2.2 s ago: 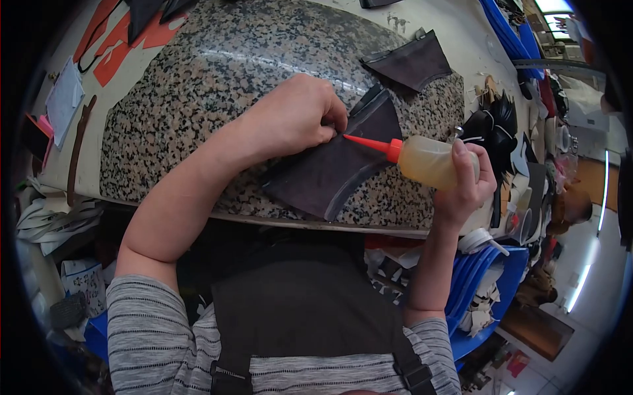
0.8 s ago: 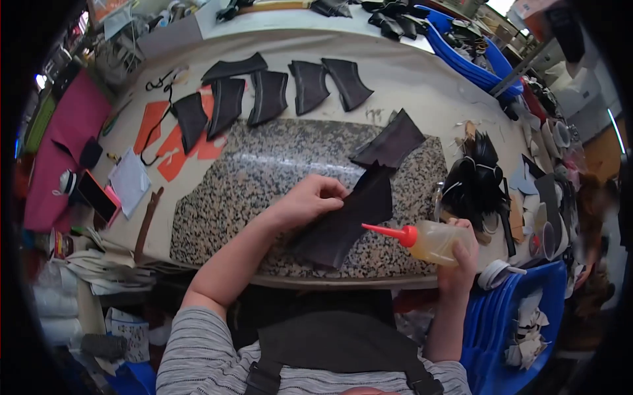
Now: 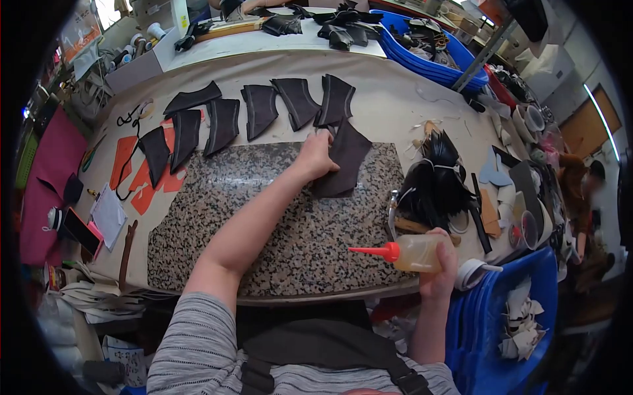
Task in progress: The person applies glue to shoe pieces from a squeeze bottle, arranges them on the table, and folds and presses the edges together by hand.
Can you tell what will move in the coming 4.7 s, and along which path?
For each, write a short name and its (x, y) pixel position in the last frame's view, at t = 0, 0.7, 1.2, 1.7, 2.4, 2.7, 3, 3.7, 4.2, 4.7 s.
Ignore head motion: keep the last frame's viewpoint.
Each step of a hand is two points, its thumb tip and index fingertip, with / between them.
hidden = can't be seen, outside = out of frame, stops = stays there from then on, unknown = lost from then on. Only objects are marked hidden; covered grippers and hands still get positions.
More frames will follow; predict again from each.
glue squeeze bottle with red nozzle: (415, 253) (380, 259) (377, 228) (369, 229) (348, 238) (335, 250) (323, 269) (357, 251) (352, 192) (348, 198)
dark curved leather shoe panel: (342, 160) (295, 236) (296, 238) (295, 240) (295, 241) stops
left hand: (336, 168)/(330, 139) (276, 238)/(283, 221) (276, 236)/(283, 220) (276, 236)/(282, 220) (276, 235)/(282, 219) (277, 235)/(282, 219) (276, 235)/(283, 220) (275, 240)/(283, 222) (271, 229)/(278, 216) (272, 227)/(277, 216)
right hand: (444, 243)/(435, 232) (389, 254)/(406, 244) (387, 215)/(400, 210) (378, 214)/(390, 209) (352, 222)/(365, 213) (339, 235)/(353, 224) (326, 257)/(342, 243) (369, 237)/(377, 228) (360, 172)/(372, 172) (354, 177)/(364, 176)

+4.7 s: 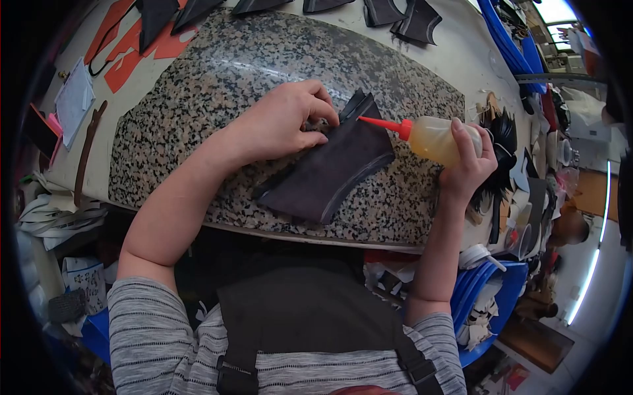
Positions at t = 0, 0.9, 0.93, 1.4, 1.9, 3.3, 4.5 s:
glue squeeze bottle with red nozzle: (435, 139) (409, 174) (409, 176) (382, 198) (392, 234) (421, 219) (436, 104)
dark curved leather shoe panel: (331, 166) (331, 166) (331, 166) (338, 162) (334, 159) (452, 63) (452, 63)
wooden-handled hammer: (452, 185) (452, 185) (452, 185) (452, 185) (452, 185) (452, 185) (462, 211)
left hand: (319, 138)/(333, 125) (320, 129)/(325, 122) (320, 129)/(325, 122) (324, 135)/(324, 123) (322, 136)/(323, 125) (446, 232)/(434, 200) (461, 95)/(449, 100)
right hand: (459, 122)/(463, 125) (429, 158)/(437, 158) (428, 160)/(436, 160) (396, 188)/(410, 184) (429, 235)/(427, 216) (443, 253)/(464, 243) (459, 220)/(467, 209)

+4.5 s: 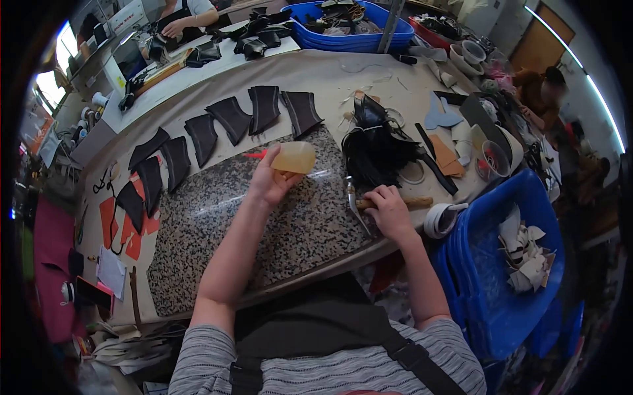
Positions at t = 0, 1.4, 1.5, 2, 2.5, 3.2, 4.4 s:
glue squeeze bottle with red nozzle: (292, 157) (320, 154) stops
dark curved leather shoe panel: (202, 137) (202, 137) (202, 137) (196, 130) (229, 262) (254, 281) (248, 239)
wooden-handled hammer: (364, 203) (377, 201) stops
left hand: (280, 147)/(290, 150) (305, 175)/(291, 146) (275, 185)/(267, 167) (206, 142)/(203, 134) (196, 235)/(197, 220) (231, 278)/(226, 277) (237, 265)/(228, 269)
right hand: (369, 211)/(367, 198) (344, 212)/(335, 190) (352, 209)/(339, 186) (321, 220)/(319, 209) (211, 254)/(209, 210) (256, 282)/(255, 273) (252, 254)/(256, 247)

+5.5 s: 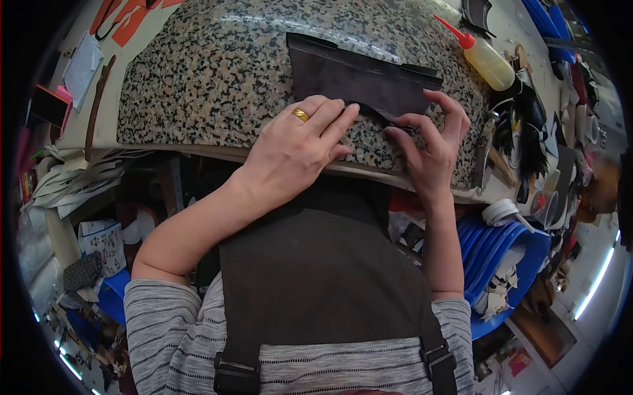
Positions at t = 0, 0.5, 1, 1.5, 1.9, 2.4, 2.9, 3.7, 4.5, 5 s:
dark curved leather shoe panel: (361, 82) (374, 84) (384, 87) (381, 89) (475, 190) (388, 198) (382, 153) (373, 107) (359, 107) (364, 106)
left hand: (339, 146)/(355, 109) (349, 150)/(367, 113) (372, 167)/(393, 127) (388, 171)/(411, 128) (363, 117)/(375, 65) (334, 128)/(380, 95) (343, 62)/(353, 55) (329, 118)/(308, 120) (328, 153)/(348, 127) (348, 170)/(367, 129)
right hand: (394, 129)/(406, 125) (405, 127)/(415, 129) (407, 124)/(425, 127) (419, 110)/(432, 113) (440, 166)/(485, 120) (384, 140)/(388, 114) (406, 76)/(399, 68) (360, 125)/(370, 122) (377, 137)/(390, 124) (398, 141)/(412, 137)

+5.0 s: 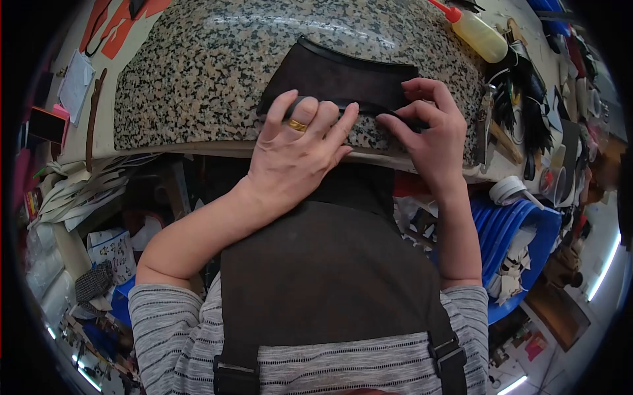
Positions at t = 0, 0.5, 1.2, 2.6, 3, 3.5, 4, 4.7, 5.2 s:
dark curved leather shoe panel: (341, 81) (344, 83) (398, 72) (371, 65) (372, 59) (376, 61) (428, 77) (382, 59) (382, 59)
bundle of black leather pieces: (514, 81) (514, 81) (514, 81) (520, 77) (565, 135) (567, 174) (610, 205) (599, 219) (599, 219)
bundle of black leather pieces: (540, 120) (540, 120) (540, 120) (540, 120) (540, 120) (540, 120) (540, 120) (574, 133) (565, 172)
thin white elastic band: hidden hidden hidden hidden hidden hidden hidden (577, 128) (565, 175)
left hand: (341, 153)/(355, 109) (347, 161)/(370, 112) (413, 118)/(409, 83) (314, 37)/(326, 9) (320, 33)/(324, 10) (317, 31)/(316, 6) (410, 87)/(417, 61) (529, 138)/(520, 116) (547, 217)/(554, 167)
right hand: (390, 119)/(404, 113) (397, 114)/(410, 114) (434, 124)/(446, 109) (525, 52)/(525, 65) (588, 159)/(585, 147) (585, 192)/(584, 177) (605, 191)/(608, 191) (575, 134)/(588, 137) (558, 188)/(561, 190)

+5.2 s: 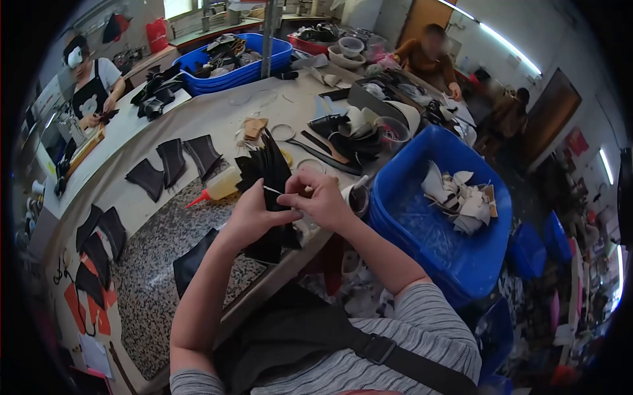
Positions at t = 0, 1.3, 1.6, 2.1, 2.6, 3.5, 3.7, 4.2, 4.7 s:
bundle of black leather pieces: (269, 193) (327, 189) (348, 202) (329, 121) (306, 157) (267, 182) stops
long black leather piece with white edge: hidden hidden hidden hidden (330, 183) (222, 295) (222, 307) (236, 331) (198, 332)
thin white elastic band: (274, 191) (404, 178) (396, 194) (380, 222) hidden hidden hidden hidden hidden
left hand: (299, 216)/(278, 192) (302, 230)/(324, 198) (319, 231)/(340, 218) (297, 140)/(312, 118) (291, 181)/(293, 139) (209, 310)/(208, 300) (205, 319)/(205, 310) (224, 339)/(220, 331) (175, 349)/(175, 342)
right hand: (283, 199)/(290, 193) (422, 169)/(424, 173) (374, 174)/(374, 174) (379, 215)/(389, 222) (319, 271)/(318, 265) (231, 316)/(229, 308) (217, 314)/(210, 301) (224, 328)/(218, 327) (266, 342)/(253, 328)

